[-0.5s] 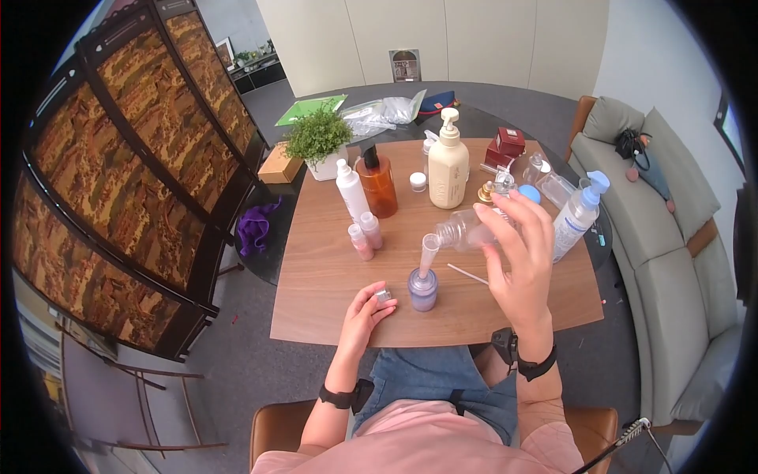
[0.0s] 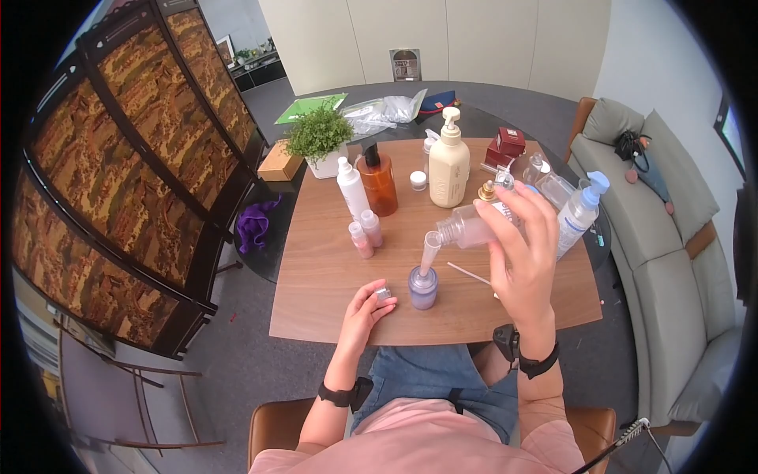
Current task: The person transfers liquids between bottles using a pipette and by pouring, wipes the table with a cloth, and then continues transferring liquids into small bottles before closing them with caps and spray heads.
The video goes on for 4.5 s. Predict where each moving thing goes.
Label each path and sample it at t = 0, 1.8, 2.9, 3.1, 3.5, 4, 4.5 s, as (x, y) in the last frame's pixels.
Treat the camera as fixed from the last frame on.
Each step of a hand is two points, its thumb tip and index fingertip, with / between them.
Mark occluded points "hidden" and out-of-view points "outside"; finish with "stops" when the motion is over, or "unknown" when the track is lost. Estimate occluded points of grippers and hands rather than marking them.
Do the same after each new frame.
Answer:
clear plastic bottle with white label: (488, 222) hidden (483, 210) (482, 209) (481, 206) (477, 206) (499, 210)

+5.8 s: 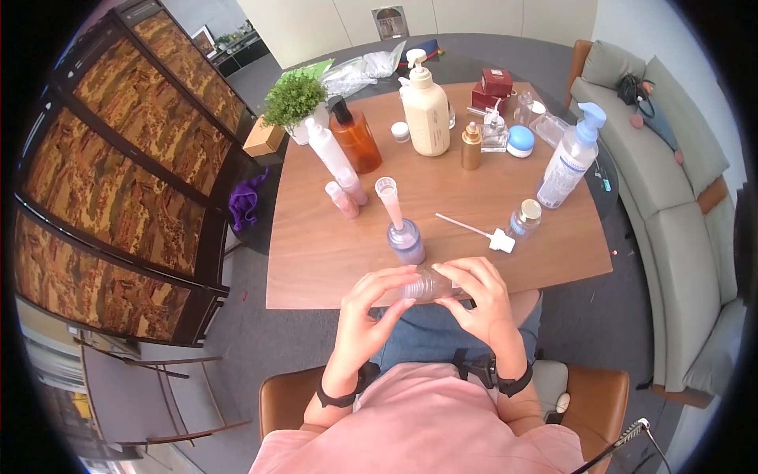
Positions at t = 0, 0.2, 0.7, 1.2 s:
clear plastic bottle with white label: (438, 287) (431, 295) (421, 307) (422, 335)
small silver screw cap: (410, 288) (397, 298) (391, 297) (397, 331)
left hand: (412, 302)/(410, 276) (418, 313)/(420, 281) (407, 306)/(391, 268) (413, 348)/(400, 291)
right hand: (441, 300)/(439, 268) (428, 310)/(426, 277) (415, 330)/(417, 289) (418, 357)/(412, 317)

